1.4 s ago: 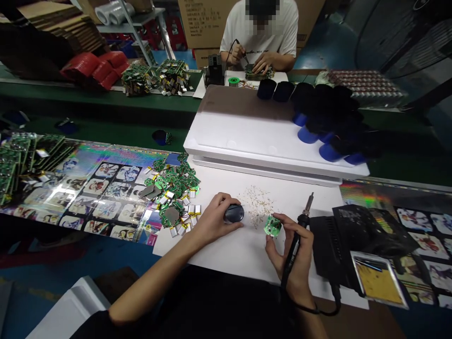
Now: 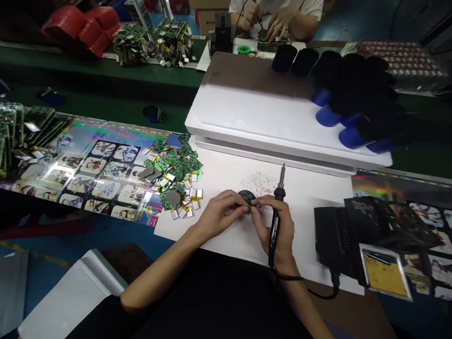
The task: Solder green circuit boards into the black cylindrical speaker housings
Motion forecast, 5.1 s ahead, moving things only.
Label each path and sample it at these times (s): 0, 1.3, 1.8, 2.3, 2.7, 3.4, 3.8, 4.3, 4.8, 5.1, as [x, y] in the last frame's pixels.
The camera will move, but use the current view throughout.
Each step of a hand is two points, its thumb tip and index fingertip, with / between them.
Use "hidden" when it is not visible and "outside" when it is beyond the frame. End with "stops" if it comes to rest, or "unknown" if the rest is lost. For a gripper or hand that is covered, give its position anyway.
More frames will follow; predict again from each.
black soldering iron: [277, 212] [275, 212] [273, 213] [271, 213] [305, 228] [301, 236] [297, 236] [295, 236] [295, 235] [309, 224]
right hand: [254, 210]/[259, 203] [252, 211]/[259, 203] [251, 212]/[258, 204] [251, 214]/[255, 206] [308, 226]/[309, 204] [285, 226]/[284, 224] [280, 225]/[279, 223] [277, 227]/[276, 224] [280, 227]/[280, 225] [300, 217]/[302, 210]

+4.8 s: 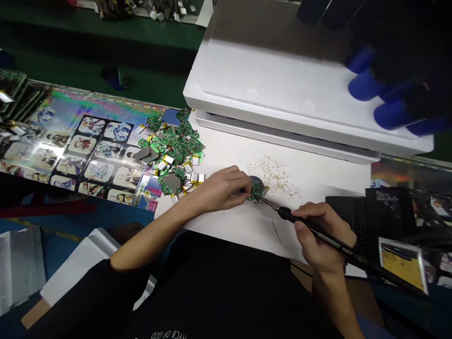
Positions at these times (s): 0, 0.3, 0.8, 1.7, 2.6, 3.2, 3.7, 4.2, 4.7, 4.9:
black soldering iron: [311, 228] [329, 217] [278, 204] [277, 204] [308, 254] [304, 252] [304, 251] [331, 243] [326, 231] [319, 222]
left hand: [247, 193]/[249, 197] [247, 193]/[249, 198] [250, 195]/[251, 197] [254, 199]/[256, 197] [258, 197]/[255, 199] [258, 196]/[255, 198] [257, 197]/[254, 199] [257, 196]/[255, 199] [256, 195]/[254, 198] [253, 201]/[254, 197]
right hand: [292, 218]/[293, 215] [320, 208]/[322, 201] [255, 205]/[263, 190] [259, 200]/[261, 187] [299, 243]/[296, 237] [293, 239]/[290, 236] [291, 240]/[288, 236] [329, 237]/[329, 233] [321, 222]/[324, 217] [311, 210]/[316, 207]

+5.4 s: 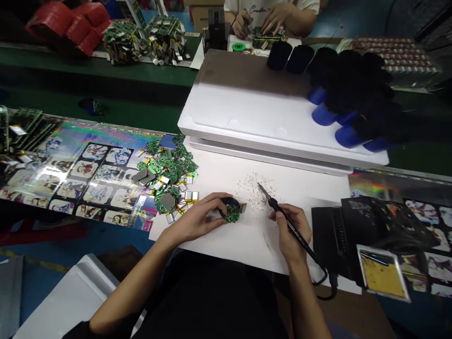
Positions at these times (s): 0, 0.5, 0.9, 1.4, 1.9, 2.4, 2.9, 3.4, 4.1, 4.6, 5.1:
black soldering iron: [286, 220] [290, 222] [289, 215] [290, 218] [296, 219] [294, 219] [293, 220] [316, 235] [293, 229] [304, 228] [269, 225]
round green circuit board with battery: [232, 214] [183, 176] [153, 108] [143, 107] [125, 107] stops
black and blue cylindrical speaker housing: [230, 208] [187, 177] [161, 116] [150, 115] [126, 112] stops
round green circuit board with battery: hidden hidden hidden hidden hidden hidden [182, 163] [186, 164] [261, 210] [273, 211] [247, 213]
black and blue cylindrical speaker housing: hidden hidden hidden [327, 108] [334, 105] [244, 202] [234, 208] [234, 208] [234, 208] [239, 209] [243, 208]
left hand: [225, 219]/[226, 217] [181, 189]/[172, 184] [164, 119]/[151, 119] [194, 76]/[192, 79] [325, 123]/[331, 113] [238, 215]/[236, 205] [190, 165]/[190, 159] [186, 162]/[181, 157] [266, 216]/[253, 208] [235, 219]/[242, 211] [238, 208]/[240, 207]
right hand: [277, 211]/[279, 206] [284, 214]/[285, 209] [286, 212]/[286, 202] [284, 212]/[288, 209] [287, 212]/[293, 207] [286, 211]/[292, 206] [284, 215]/[292, 209] [306, 227]/[302, 215] [253, 224]/[275, 212] [266, 223]/[289, 210] [249, 223]/[252, 210]

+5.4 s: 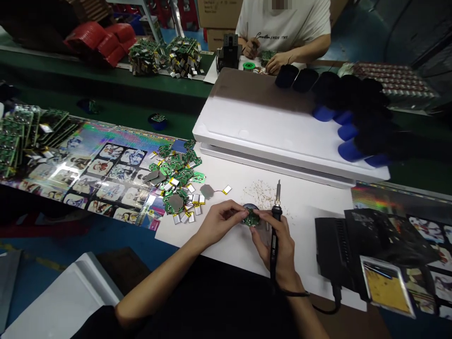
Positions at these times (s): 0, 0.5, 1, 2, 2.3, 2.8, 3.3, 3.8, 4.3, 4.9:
black soldering iron: [275, 231] [279, 225] [278, 226] [276, 228] [276, 228] [299, 237] [315, 243] [305, 248] [302, 246] [300, 246]
left hand: [249, 214]/[247, 214] [251, 221]/[254, 221] [248, 224]/[253, 224] [249, 219]/[248, 221] [250, 223]/[251, 223] [247, 218]/[248, 221] stops
right hand: [254, 227]/[260, 213] [259, 222]/[263, 212] [256, 224]/[263, 212] [253, 225]/[261, 215] [254, 225]/[262, 214] [298, 239]/[290, 220] [310, 237]/[304, 232] [295, 240]/[291, 236] [289, 239]/[285, 235] [287, 237]/[283, 235]

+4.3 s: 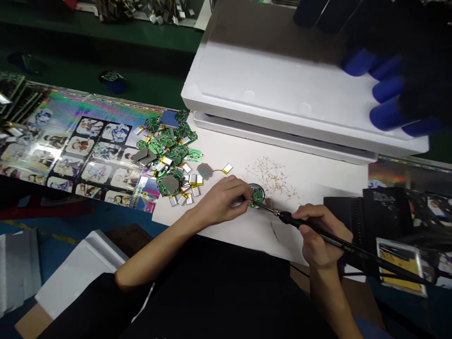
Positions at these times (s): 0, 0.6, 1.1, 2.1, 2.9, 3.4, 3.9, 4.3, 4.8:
black soldering iron: [313, 230] [312, 230] [313, 230] [287, 210] [280, 218] [292, 223] [311, 255] [307, 252] [306, 254]
right hand: [299, 222]/[293, 217] [297, 220]/[291, 217] [299, 221]/[293, 218] [262, 206]/[269, 195] [265, 215]/[263, 205] [281, 222]/[275, 209] [302, 242]/[300, 242] [294, 236]/[293, 238] [292, 239]/[292, 242]

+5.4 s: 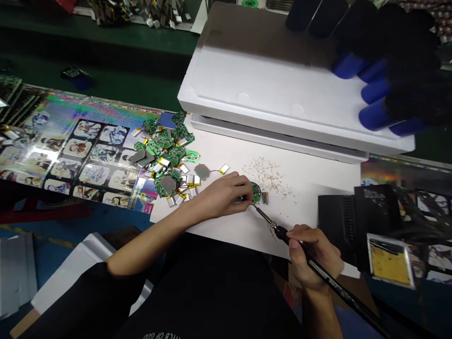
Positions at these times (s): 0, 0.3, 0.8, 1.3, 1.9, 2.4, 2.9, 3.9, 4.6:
black soldering iron: [302, 251] [313, 253] [328, 248] [317, 227] [281, 215] [282, 213] [287, 213] [299, 206] [301, 215]
round green circuit board with battery: [256, 194] [256, 195] [255, 195] [246, 200] [160, 118] [159, 86] [154, 84] [142, 78] [142, 78]
black and blue cylindrical speaker housing: [254, 191] [254, 192] [254, 192] [245, 197] [169, 101] [163, 83] [121, 49] stops
black and blue cylindrical speaker housing: [351, 57] [351, 57] [351, 57] [351, 57] [351, 57] [351, 57] [351, 57] [332, 144] [243, 197]
left hand: [250, 200]/[251, 203] [251, 200]/[251, 204] [249, 200]/[249, 204] [241, 211]/[236, 205] [167, 134]/[151, 130] [169, 99]/[157, 97] unknown
right hand: [290, 237]/[288, 238] [306, 239]/[303, 241] [327, 236]/[326, 237] [312, 213]/[312, 210] [271, 204]/[273, 196] [272, 203]/[273, 195] [278, 205]/[283, 200] [290, 202]/[297, 194] [289, 207]/[299, 198]

